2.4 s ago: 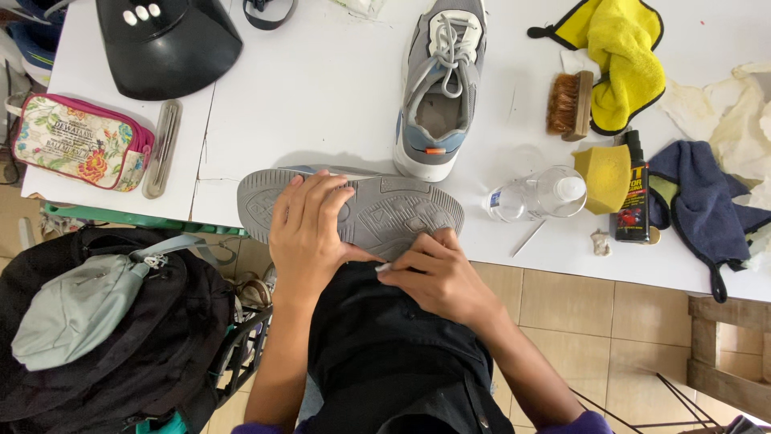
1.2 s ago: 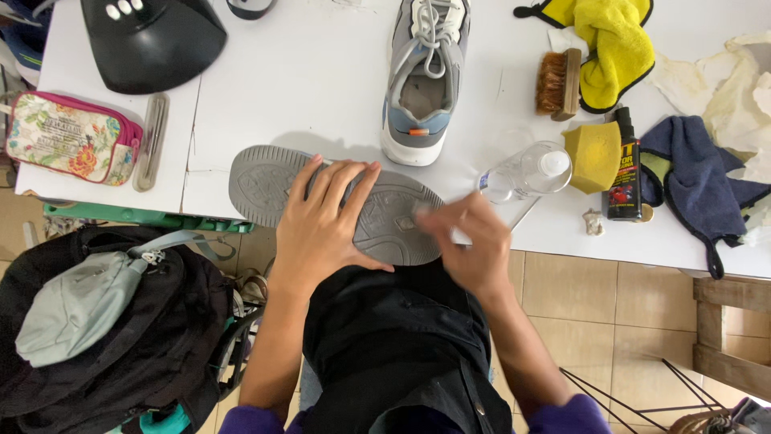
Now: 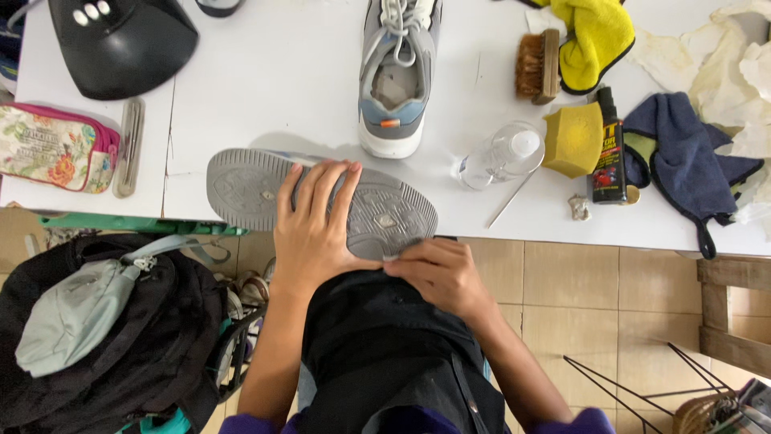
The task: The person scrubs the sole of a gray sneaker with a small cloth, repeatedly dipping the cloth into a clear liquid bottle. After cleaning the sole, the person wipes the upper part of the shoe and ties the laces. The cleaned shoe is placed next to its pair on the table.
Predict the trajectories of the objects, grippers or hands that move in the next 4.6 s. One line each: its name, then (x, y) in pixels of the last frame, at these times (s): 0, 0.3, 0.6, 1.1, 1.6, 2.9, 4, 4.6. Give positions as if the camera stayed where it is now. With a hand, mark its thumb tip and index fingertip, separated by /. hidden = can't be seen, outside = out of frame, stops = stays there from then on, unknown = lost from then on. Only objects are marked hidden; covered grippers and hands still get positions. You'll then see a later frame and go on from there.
small crumpled cloth wad: (390, 257) (416, 205) (428, 200) (427, 196) (428, 196) (428, 221) (435, 246) (429, 268)
left hand: (404, 259)/(358, 165) (405, 257)/(357, 162) (404, 254)/(359, 164) (404, 256)/(360, 163) (404, 255)/(358, 163) (383, 257)/(427, 192) (395, 271)/(407, 218) (404, 263)/(411, 204)
right hand: (390, 262)/(382, 268) (413, 208)/(406, 210) (429, 201)/(427, 205) (434, 195)/(430, 197) (430, 197)/(427, 201) (424, 224)/(426, 220) (436, 252)/(437, 249) (427, 280)/(434, 279)

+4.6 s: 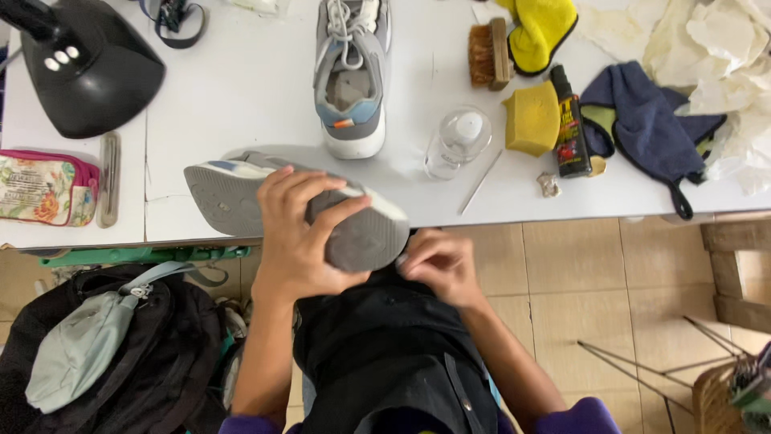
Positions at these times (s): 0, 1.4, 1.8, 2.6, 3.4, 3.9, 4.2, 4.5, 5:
gray sneaker: (298, 207) (314, 187) stops
small crumpled cloth wad: (401, 260) (441, 236) (444, 235) (427, 227) (399, 215) (392, 228) (391, 239) (393, 221) (397, 195)
thin metal stick: (482, 181) (482, 181) (483, 183) (452, 224) (422, 229) (401, 233) hidden hidden hidden
left hand: (376, 258)/(368, 198) (436, 226)/(442, 226) (439, 235)/(439, 228) (414, 231)/(413, 222) (395, 228)/(393, 215) (389, 241)/(384, 225) (393, 251)/(385, 236) (385, 248)/(377, 236) (287, 241)/(185, 155)
right hand: (400, 273)/(408, 271) (443, 245)/(454, 229) (480, 194)/(471, 187) (424, 229)/(434, 223) (413, 219)/(404, 220) (381, 244)/(396, 218) (398, 233)/(391, 243) (387, 233)/(387, 249) (395, 193)/(394, 191)

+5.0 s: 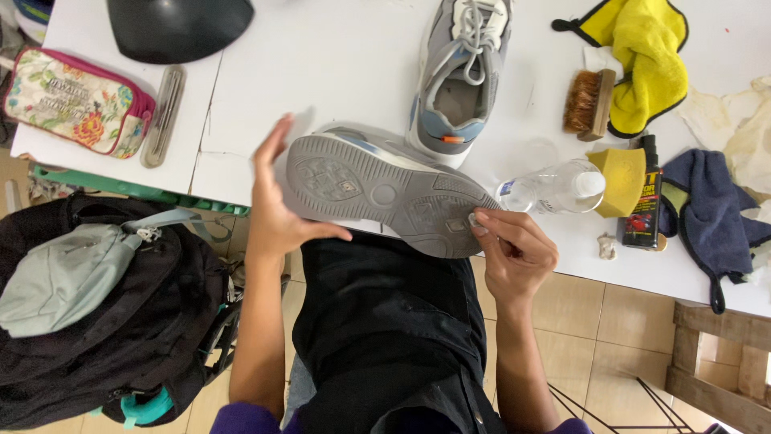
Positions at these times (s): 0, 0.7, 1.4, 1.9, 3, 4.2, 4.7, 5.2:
gray sneaker: (392, 190) (396, 227) (397, 236) (403, 247) (407, 255) (431, 266) (426, 263) (416, 251)
small crumpled cloth wad: (477, 222) (413, 231) (413, 224) (385, 252) (391, 300) (379, 334) (390, 303) (422, 268)
left hand: (358, 240)/(282, 123) (382, 272)/(331, 186) (382, 281)/(327, 197) (401, 299)/(347, 213) (405, 308)/(353, 231) (407, 319)/(385, 254) (425, 314)/(372, 250) (415, 305)/(348, 232)
right hand: (474, 219)/(477, 217) (441, 230)/(417, 231) (441, 224)/(412, 226) (420, 251)/(395, 256) (418, 300)/(397, 298) (406, 359)/(391, 336) (443, 327)/(398, 306) (480, 291)/(425, 277)

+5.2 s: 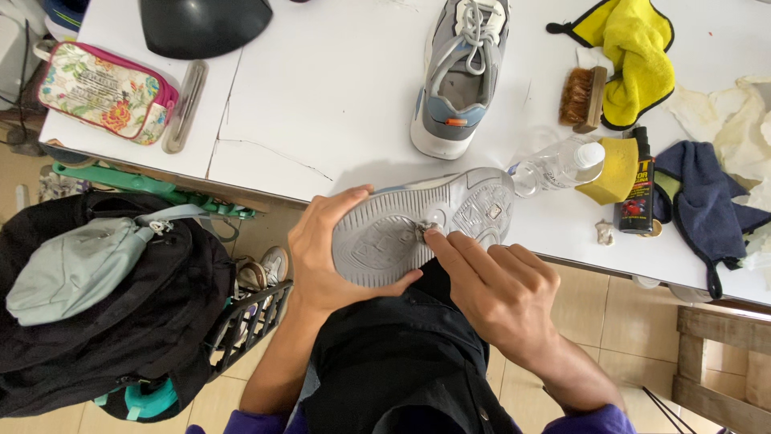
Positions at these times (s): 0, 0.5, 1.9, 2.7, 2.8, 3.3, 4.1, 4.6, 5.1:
gray sneaker: (422, 224) (409, 207) (401, 188) (402, 186) (403, 187) (402, 181) (408, 171) stops
small crumpled cloth wad: (429, 228) (481, 206) (442, 213) (455, 214) (467, 210) (449, 213) (442, 207) (455, 203) (440, 205)
left hand: (422, 269)/(361, 194) (390, 248)/(342, 164) (377, 214)/(335, 133) (377, 214)/(339, 130) (376, 215)/(338, 132) (380, 206)/(342, 124) (375, 199)/(343, 118) stops
right hand: (483, 247)/(432, 237) (493, 205)/(486, 203) (469, 224)/(449, 227) (479, 209)/(464, 223) (489, 210)/(477, 221) (468, 208)/(463, 220) (461, 208)/(453, 215) (486, 209)/(461, 211) (459, 204)/(457, 213)

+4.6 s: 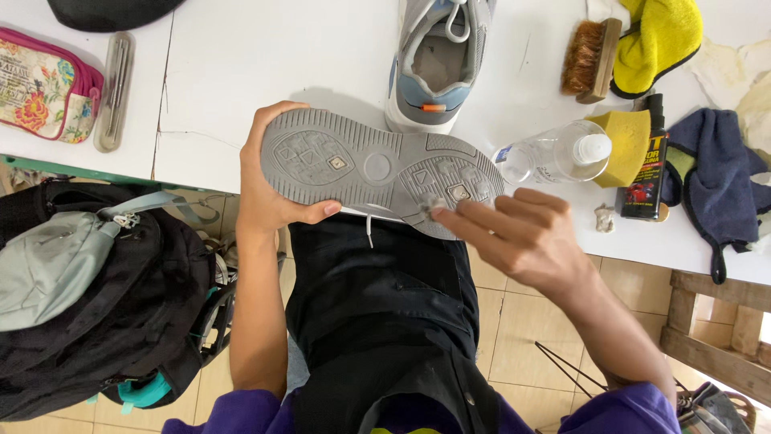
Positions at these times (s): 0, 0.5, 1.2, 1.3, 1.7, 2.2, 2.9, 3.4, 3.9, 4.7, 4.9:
gray sneaker: (381, 169) (380, 166) (382, 172) (382, 172) (385, 174) (382, 173) (385, 177) (407, 179) (397, 176) (387, 184) (390, 183)
small crumpled cloth wad: (434, 207) (417, 209) (446, 202) (446, 202) (459, 199) (476, 226) (474, 247) (489, 242) (466, 213) (463, 170) (490, 180)
left hand: (345, 201)/(300, 108) (349, 202)/(303, 107) (345, 204)/(299, 106) (346, 205)/(299, 108) (351, 204)/(302, 107) (350, 200)/(298, 107) (350, 207)/(300, 112) (390, 229)/(351, 150) (443, 226)/(390, 133) (429, 240)/(386, 149) (441, 252)/(385, 150)
right hand: (469, 216)/(441, 216) (438, 209)/(437, 219) (467, 202)/(461, 212) (465, 203)/(458, 212) (493, 199)/(471, 209) (507, 246)/(476, 236) (500, 263)/(473, 253) (506, 244)/(498, 246) (489, 216)/(479, 219) (477, 179)/(467, 177) (542, 203)/(493, 188)

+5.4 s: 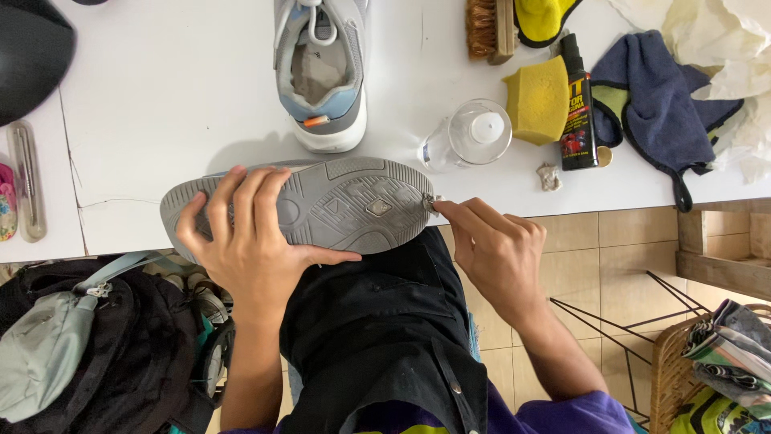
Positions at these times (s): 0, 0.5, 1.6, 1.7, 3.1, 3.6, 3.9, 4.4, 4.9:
small crumpled cloth wad: (431, 203) (429, 219) (422, 226) (407, 237) (376, 244) (366, 244) (366, 238) (373, 235) (380, 232)
left hand: (367, 265)/(280, 177) (371, 272)/(281, 176) (371, 273)/(283, 179) (369, 273)/(281, 180) (369, 249)/(360, 243) (365, 258)/(363, 243) (364, 251)/(362, 238) (367, 262)/(359, 260) (383, 254)/(314, 157)
right hand: (452, 206)/(436, 206) (451, 224)/(435, 225) (440, 231)/(429, 231) (429, 241)/(414, 240) (379, 241)/(376, 233) (382, 246)/(373, 246) (382, 236)/(373, 238) (374, 263)/(362, 255) (405, 227)/(381, 233)

